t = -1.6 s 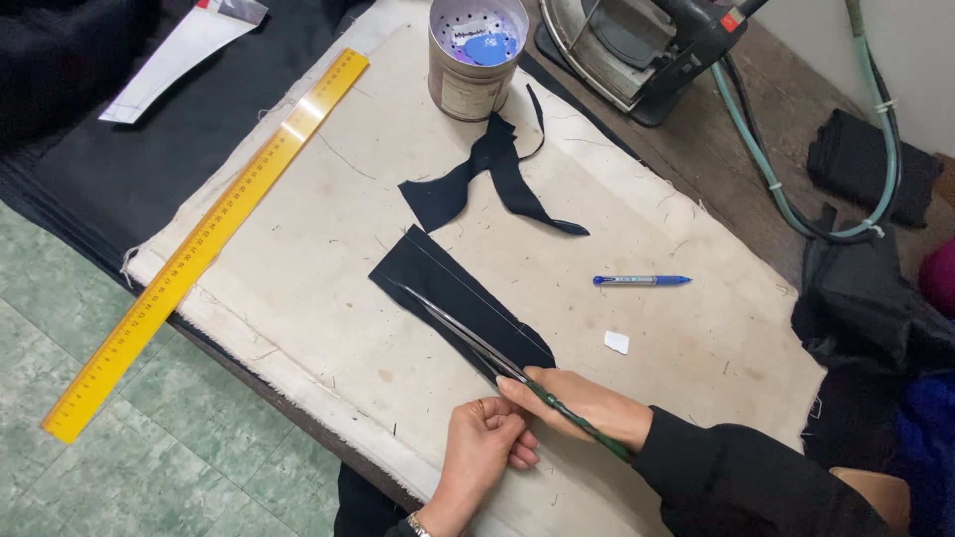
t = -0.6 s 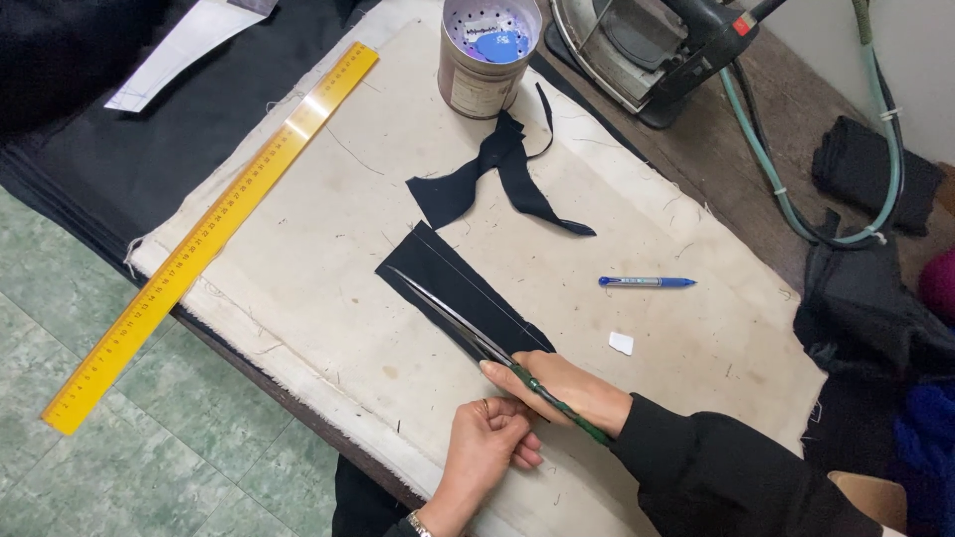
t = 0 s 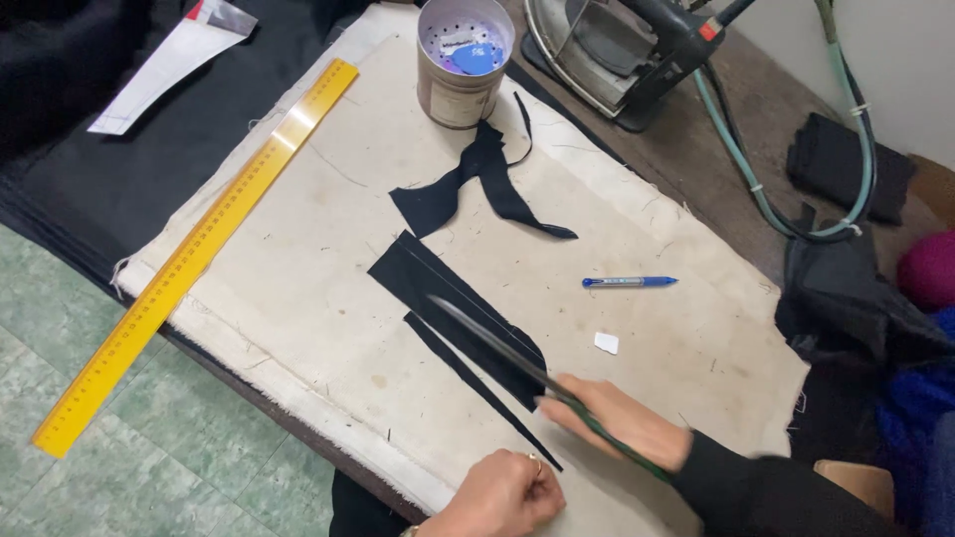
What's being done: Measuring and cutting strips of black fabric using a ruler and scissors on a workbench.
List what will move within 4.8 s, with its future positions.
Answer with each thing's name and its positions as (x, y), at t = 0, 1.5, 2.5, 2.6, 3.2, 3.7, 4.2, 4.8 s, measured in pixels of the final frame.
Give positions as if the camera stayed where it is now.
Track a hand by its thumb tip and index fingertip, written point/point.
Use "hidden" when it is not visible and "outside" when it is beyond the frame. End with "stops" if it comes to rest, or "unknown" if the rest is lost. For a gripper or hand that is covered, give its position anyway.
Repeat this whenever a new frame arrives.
green-handled tailor's scissors: (543, 380) (626, 437) (613, 421) (614, 419) (584, 398) (568, 381) (564, 379) (540, 360)
left hand: (536, 503)/(535, 511) (489, 366)/(443, 296) (489, 364)/(442, 296) (489, 365)/(443, 297) (490, 365)/(443, 297) (489, 364)/(435, 296) (445, 316)/(418, 265) (431, 300)/(401, 246)
right hand: (540, 404)/(566, 414) (624, 459)/(657, 475) (600, 434)/(635, 453) (604, 435)/(633, 455) (574, 413)/(609, 432) (554, 391)/(594, 411) (554, 391)/(591, 411) (520, 367)/(564, 390)

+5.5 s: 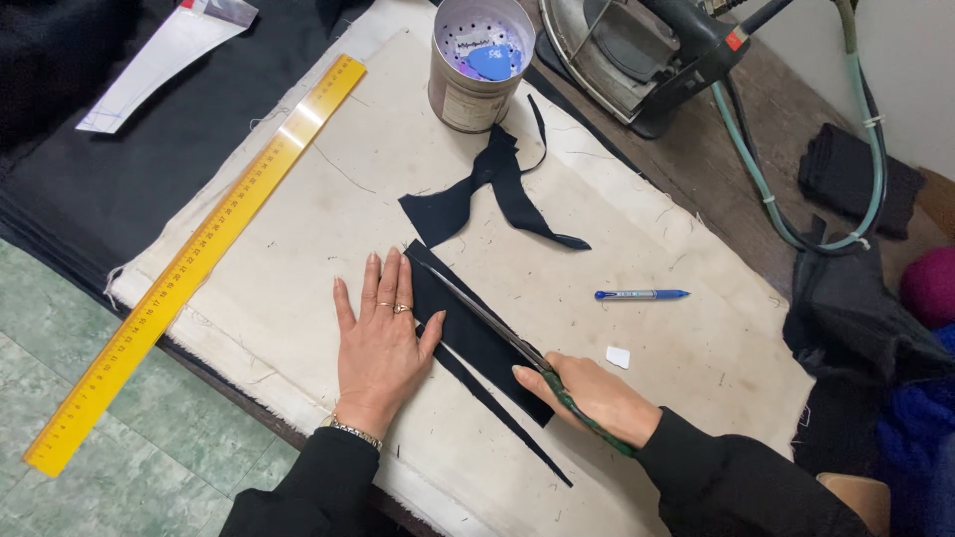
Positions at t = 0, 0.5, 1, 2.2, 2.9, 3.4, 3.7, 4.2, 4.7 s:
green-handled tailor's scissors: (534, 359) (522, 347) (520, 345) (675, 387) (673, 388) (684, 394) (726, 394) (718, 323) (707, 320)
tapered black fabric piece: (443, 207) (443, 207) (443, 207) (424, 209) (285, 185) stops
straggly black fabric scraps: (510, 195) (510, 195) (510, 195) (510, 195) (510, 195) (516, 188) (517, 212) (526, 168) (514, 171)
shiny dark lining fabric: (854, 307) (854, 307) (854, 307) (854, 307) (854, 307) (854, 307) (854, 307) (854, 307) (907, 318)
left hand: (443, 313)/(404, 256) (446, 313)/(406, 258) (445, 313)/(405, 256) (469, 191)/(441, 168) (475, 388)/(469, 388) (536, 198)/(504, 146) (515, 254)/(522, 202) (493, 188)/(517, 152) (485, 200)/(490, 166)
right hand: (515, 368)/(561, 392) (500, 353)/(537, 386) (493, 344)/(531, 379) (661, 406)/(701, 419) (657, 405)/(699, 415) (673, 406)/(706, 416) (718, 414)/(749, 405) (730, 352)/(755, 323) (947, 358)/outside

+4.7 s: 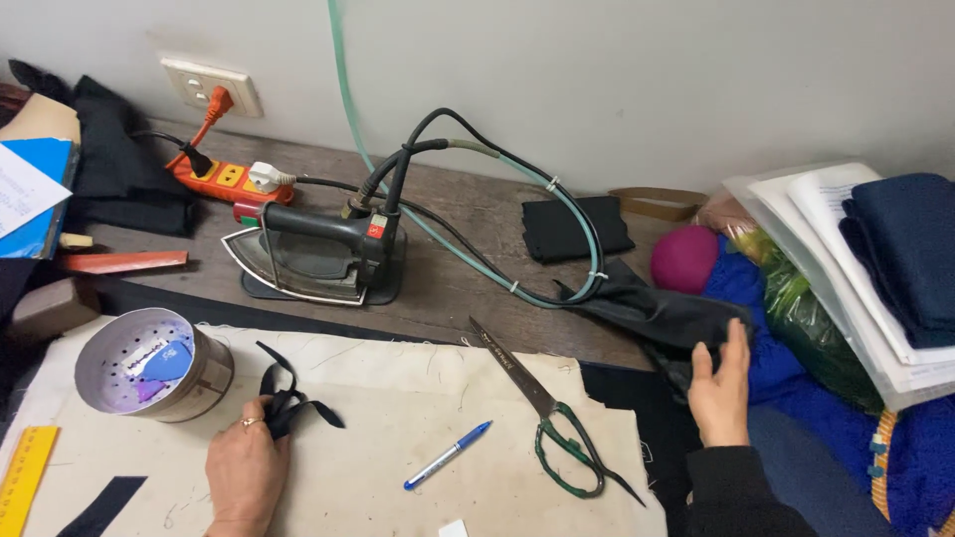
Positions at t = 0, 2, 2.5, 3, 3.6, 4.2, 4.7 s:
straggly black fabric scraps: (286, 403) (343, 433) hidden hidden hidden hidden hidden
shiny dark lining fabric: (664, 321) (632, 319) (632, 319) (632, 319) hidden hidden hidden

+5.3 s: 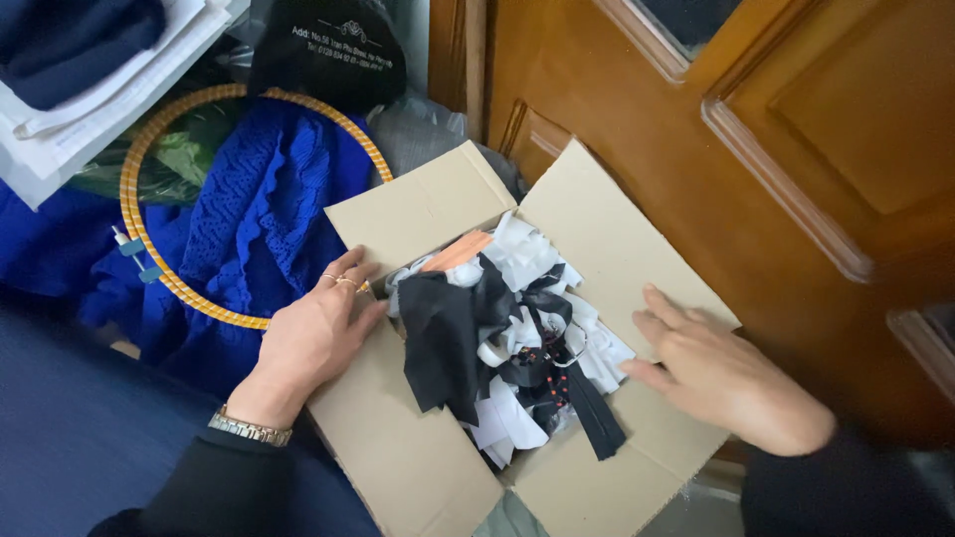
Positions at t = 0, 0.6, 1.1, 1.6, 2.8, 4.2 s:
cardboard box of scraps: (504, 351) (480, 352) (480, 352) (490, 347) (496, 352) (496, 352)
broad black fabric scrap: (445, 340) (445, 340) (483, 426) (552, 373) (539, 358) (544, 360)
folded dark fabric scrap: hidden hidden hidden hidden (442, 320) (227, 493)
left hand: (383, 308)/(373, 270) (411, 319)/(400, 317) (458, 386)/(469, 380) (380, 304)/(379, 251) (424, 310)/(419, 289) (178, 471)/(185, 448)
right hand: (625, 367)/(639, 319) (519, 324)/(511, 309) (517, 428)/(509, 428) (608, 350)/(581, 340) (565, 336)/(571, 352) (504, 418)/(504, 424)

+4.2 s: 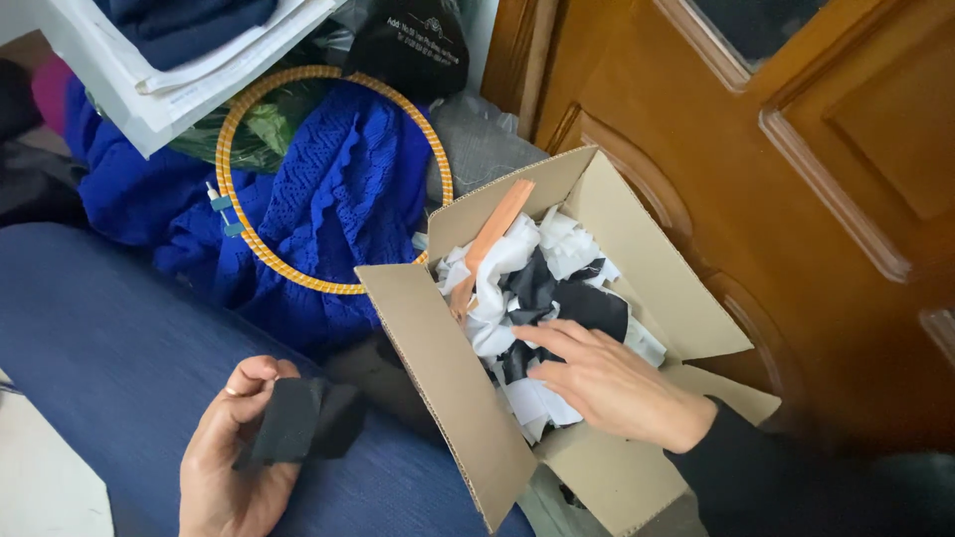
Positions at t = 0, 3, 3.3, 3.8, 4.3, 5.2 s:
folded dark fabric scrap: (306, 419) (335, 332) (272, 426) (261, 442) (271, 442) outside
small black fabric scrap: hidden hidden (233, 366) (183, 393) (211, 387) outside
white interfacing scrap: (570, 246) (570, 246) (570, 246) (594, 249) (617, 283) (138, 530)
left hand: (266, 394)/(273, 375) (328, 309)/(323, 304) (257, 402)/(227, 426) (225, 421)/(212, 430) (247, 419)/(232, 380) outside
right hand: (552, 383)/(550, 390) (666, 466)/(646, 489) (628, 310)/(605, 304) (644, 209)/(609, 218) (671, 200)/(647, 237) (77, 426)/(82, 440)

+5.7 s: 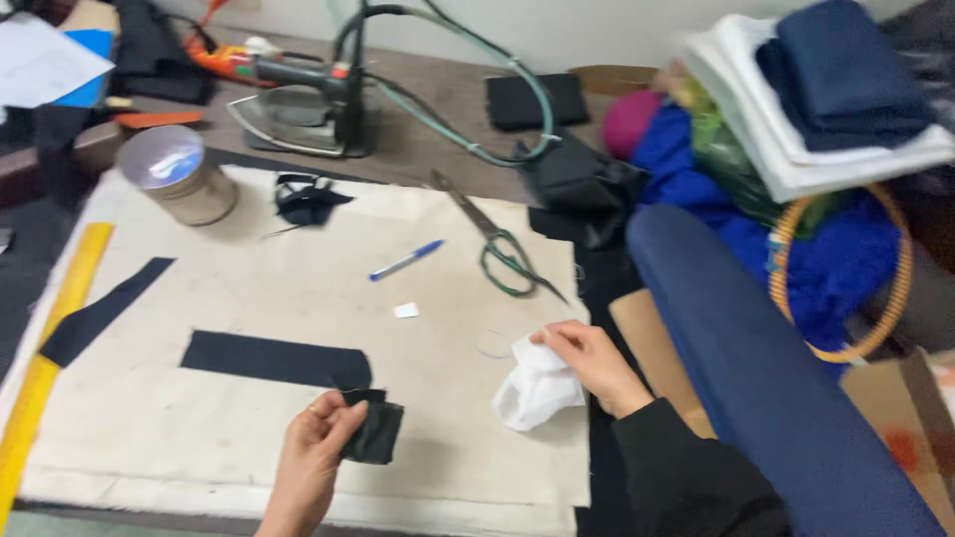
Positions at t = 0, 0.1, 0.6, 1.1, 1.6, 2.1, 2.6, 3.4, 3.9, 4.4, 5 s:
folded dark fabric scrap: (373, 433) (368, 434) (394, 426) (319, 395) (361, 290) (426, 334) (319, 378) (190, 345) (226, 359) (236, 361) (232, 349)
small black fabric scrap: (358, 395) (355, 396) (373, 370) (380, 324) (546, 360) (875, 401) (404, 231) hidden hidden hidden hidden
white interfacing scrap: (537, 386) (517, 375) stops
left hand: (362, 406)/(349, 417) (357, 404)/(336, 425) (390, 395)/(355, 412) (323, 367)/(332, 379) (354, 272)/(367, 273) (421, 318)/(428, 312) (283, 370)/(296, 356) (165, 327)/(188, 303) (220, 373)/(214, 346) (218, 384)/(224, 366) (207, 338)/(199, 345)
right hand: (545, 331)/(530, 343) (537, 332)/(528, 328) (391, 358)/(379, 353) (407, 309)/(411, 321) (581, 361)/(583, 355) (911, 421)/(911, 418) (412, 232)/(422, 236) (256, 276)/(254, 296) (282, 348)/(280, 353) (281, 329)/(272, 337) (264, 333)/(254, 336)

